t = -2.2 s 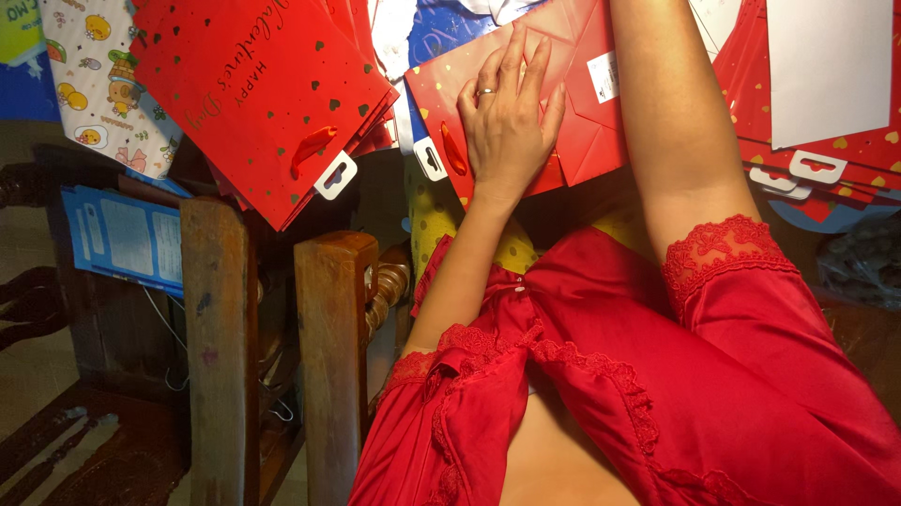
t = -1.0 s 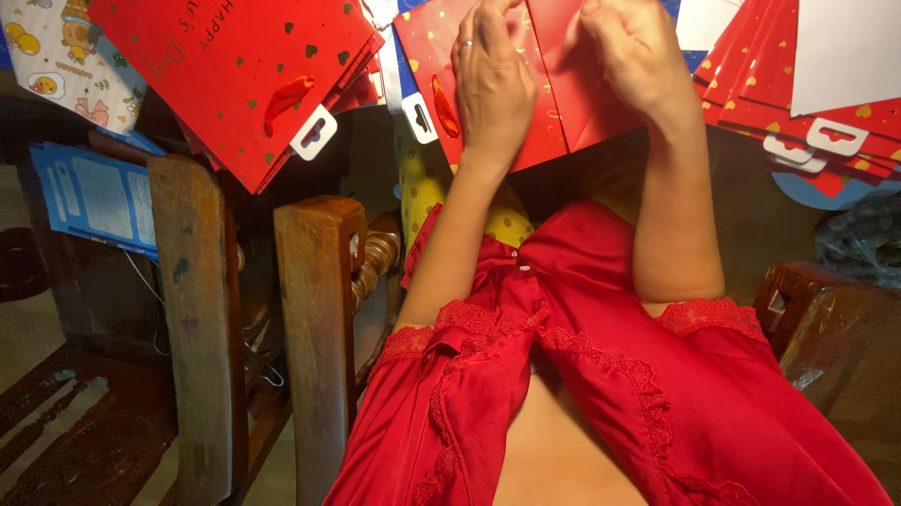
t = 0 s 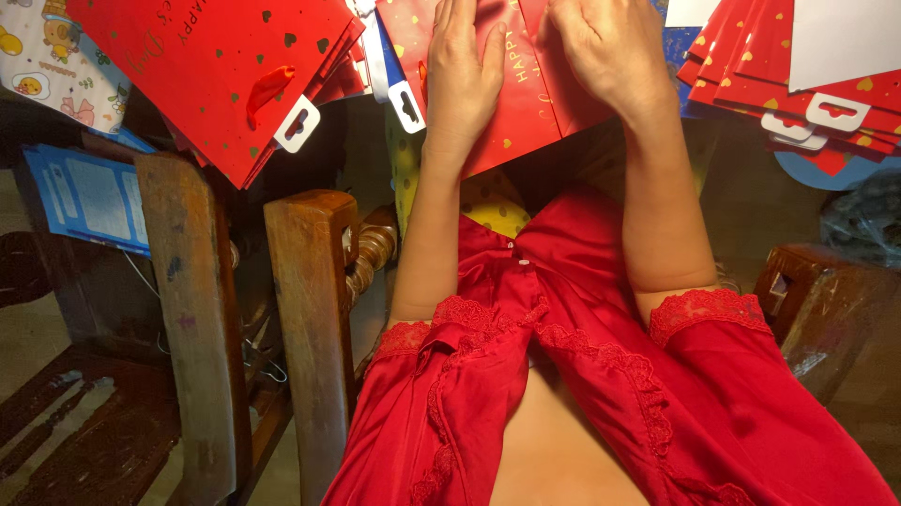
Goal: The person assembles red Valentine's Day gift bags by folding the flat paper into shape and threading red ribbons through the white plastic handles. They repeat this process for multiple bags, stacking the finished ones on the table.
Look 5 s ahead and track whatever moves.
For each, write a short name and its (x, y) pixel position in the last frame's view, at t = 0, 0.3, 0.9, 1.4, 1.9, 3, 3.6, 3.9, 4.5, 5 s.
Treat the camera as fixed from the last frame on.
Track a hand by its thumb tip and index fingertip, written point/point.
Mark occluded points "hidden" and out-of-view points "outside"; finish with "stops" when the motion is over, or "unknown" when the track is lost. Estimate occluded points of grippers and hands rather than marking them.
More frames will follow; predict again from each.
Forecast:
red Valentine's gift bag: (514, 59) (515, 60) (515, 60) (516, 60) (515, 61) (520, 55) (533, 35) (474, 28) (259, 63) (242, 48)
left hand: (500, 21)/outside (504, 24)/outside (520, 32)/outside (527, 53)/outside (527, 66)/outside (523, 54)/outside (523, 122)/(539, 42) (465, 103)/(448, 61) (270, 112)/(170, 123) (338, 94)/(283, 57)
right hand: outside/(554, 26) outside/(561, 22) (569, 11)/(565, 27) (565, 11)/(569, 28) (547, 28)/(567, 16) outside (722, 23)/(720, 5) (607, 20)/outside outside (449, 57)/(433, 49)

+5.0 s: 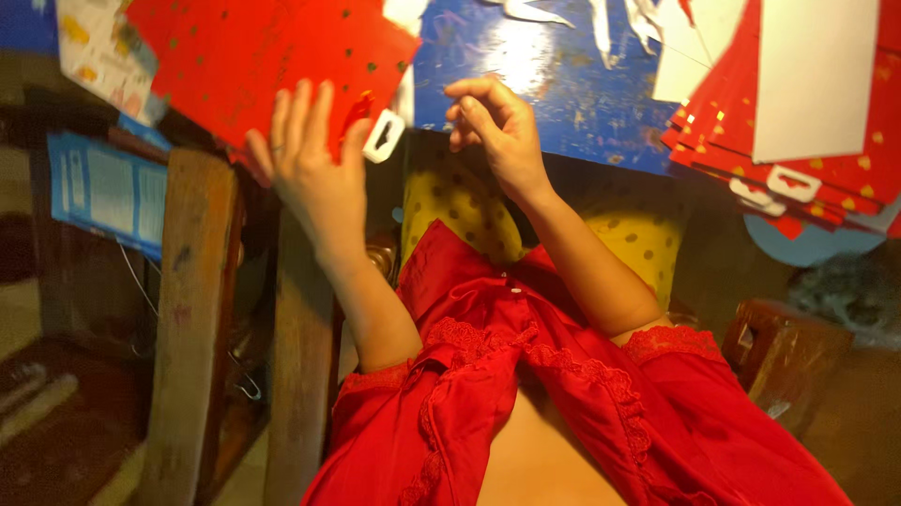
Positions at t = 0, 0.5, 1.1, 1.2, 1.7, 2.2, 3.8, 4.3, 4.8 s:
red Valentine's gift bag: (802, 91) (802, 91) (802, 91) (799, 112) (791, 98) (743, 98) (707, 127) (664, 77) (641, 68)
white cardboard insert: (814, 70) (814, 70) (773, 110) (808, 123) (886, 163) (785, 86) (713, 51) (716, 36) hidden
left hand: (365, 121)/(322, 83) (612, 166)/(628, 141) (694, 143)/(706, 121) (696, 142)/(709, 119) (699, 68)/(726, 47) (617, 37)/(636, 12) (559, 25)/outside (538, 38)/outside (504, 55)/outside
right hand: (467, 103)/(453, 94) (733, 111)/(761, 91) (778, 135)/(832, 123) (840, 136)/(886, 131) (896, 199)/outside (786, 120)/(839, 80) (719, 48)/(813, 24) (731, 43)/(817, 0) unknown

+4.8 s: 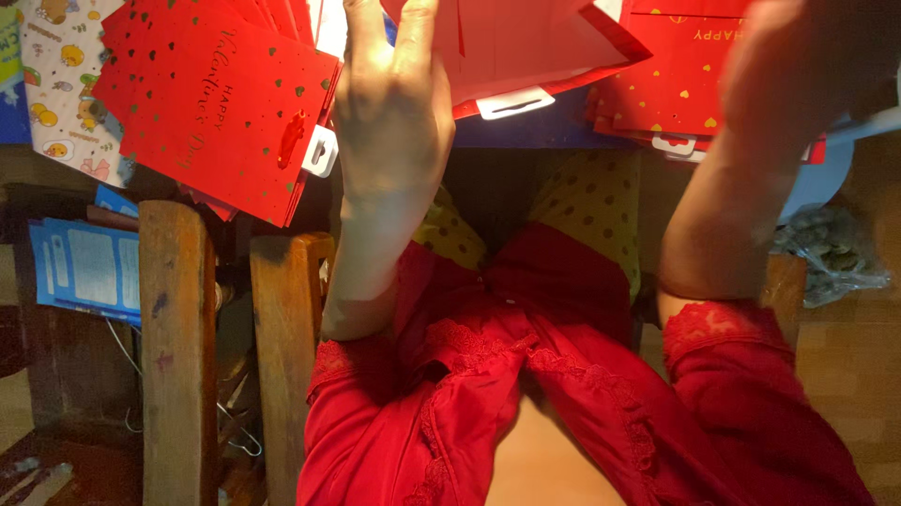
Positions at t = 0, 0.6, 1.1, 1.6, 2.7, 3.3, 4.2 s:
red Valentine's gift bag: (514, 35) (554, 65) (551, 57) (574, 55) (519, 110) (493, 111) (481, 113)
left hand: (417, 60)/outside (406, 111)/(410, 61) (447, 138)/(456, 93) (446, 146)/(458, 91) (434, 108)/(393, 61) (418, 89)/(411, 54) (487, 237)/(468, 151)

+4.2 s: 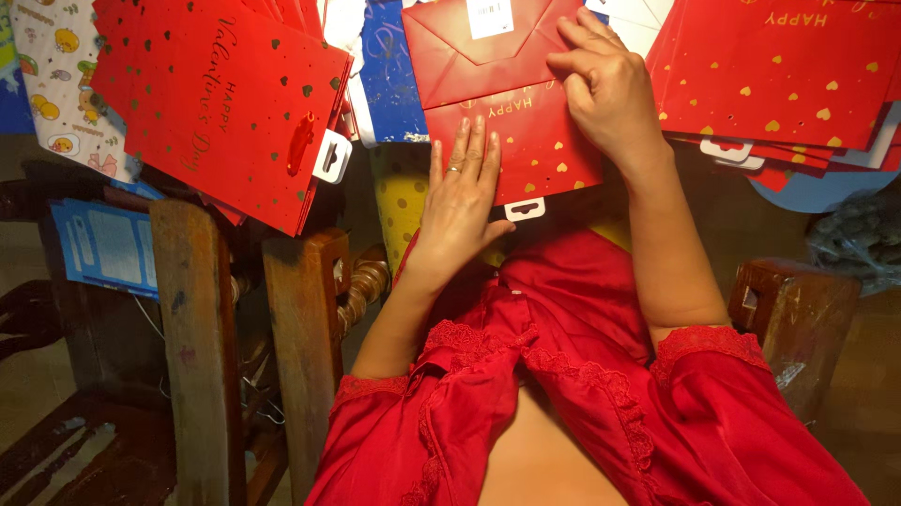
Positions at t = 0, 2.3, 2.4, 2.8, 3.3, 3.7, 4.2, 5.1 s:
red Valentine's gift bag: (507, 96) (501, 54) (505, 53) (508, 88) (499, 93) (499, 95) (502, 94) (527, 82)
red ribbon: hidden hidden (787, 202) (513, 184) (495, 167) (493, 169) (503, 145) (517, 119)
left hand: (507, 230)/(490, 138) (505, 114)/(495, 107) (500, 113)/(492, 108) (502, 108)/(496, 108) (492, 129)/(494, 119) (500, 119)/(506, 106) (505, 125)/(508, 119) (496, 95)/(504, 87)

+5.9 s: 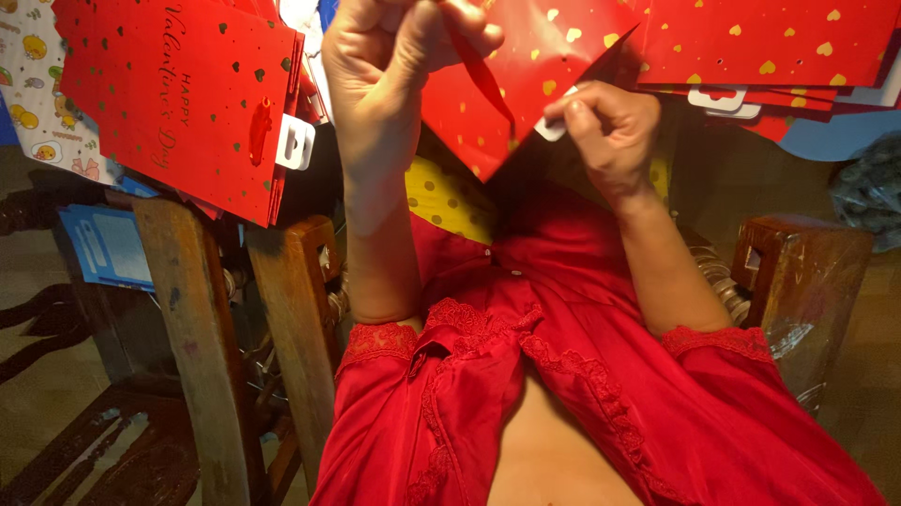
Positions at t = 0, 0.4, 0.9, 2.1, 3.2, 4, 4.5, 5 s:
red Valentine's gift bag: (507, 56) (464, 84) (456, 86) (438, 86) (433, 91) (430, 95) (427, 96) (435, 86)
red ribbon: (481, 73) (490, 86) (484, 64) (482, 118) (466, 129) (467, 116) (447, 93) (461, 95)
left hand: (427, 13)/outside outside (404, 4)/(415, 11) (430, 29)/(448, 13) (490, 53)/(487, 49) (504, 52)/(485, 22) (431, 45)/(461, 41) (439, 51)/(468, 42)
right hand: (573, 105)/(555, 114) (565, 48)/(562, 55) (523, 83)/(523, 69) (551, 88)/(548, 38) (549, 110)/(543, 45) (535, 67)/(522, 41) (523, 69)/(534, 32) (574, 41)/(569, 37)

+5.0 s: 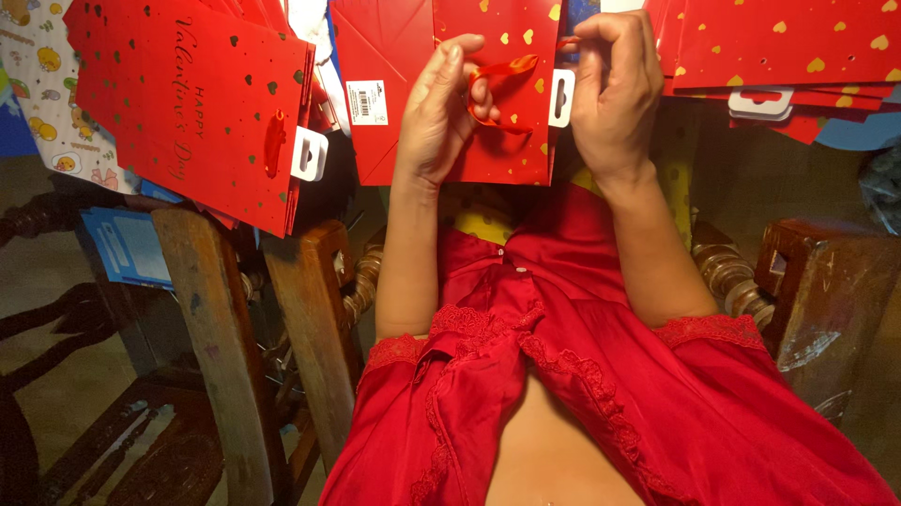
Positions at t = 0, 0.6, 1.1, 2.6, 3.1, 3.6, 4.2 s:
red Valentine's gift bag: (448, 87) (449, 88) (449, 88) (450, 77) (466, 100) (469, 121) (450, 54)
red ribbon: (474, 96) (509, 90) (532, 90) (494, 79) (455, 110) (514, 154) hidden
left hand: (451, 51)/(481, 40) (486, 56)/(506, 50) (480, 53)/(509, 52) (488, 132)/(487, 90) (441, 152)/(442, 134) (485, 228)/(464, 214) (528, 80)/(521, 61)
right hand: (592, 39)/(587, 35) (658, 28)/(638, 26) (706, 16)/(686, 15) (525, 181)/(509, 172) (570, 258)/(544, 174) (594, 131)/(581, 122) (566, 84)/(574, 25)

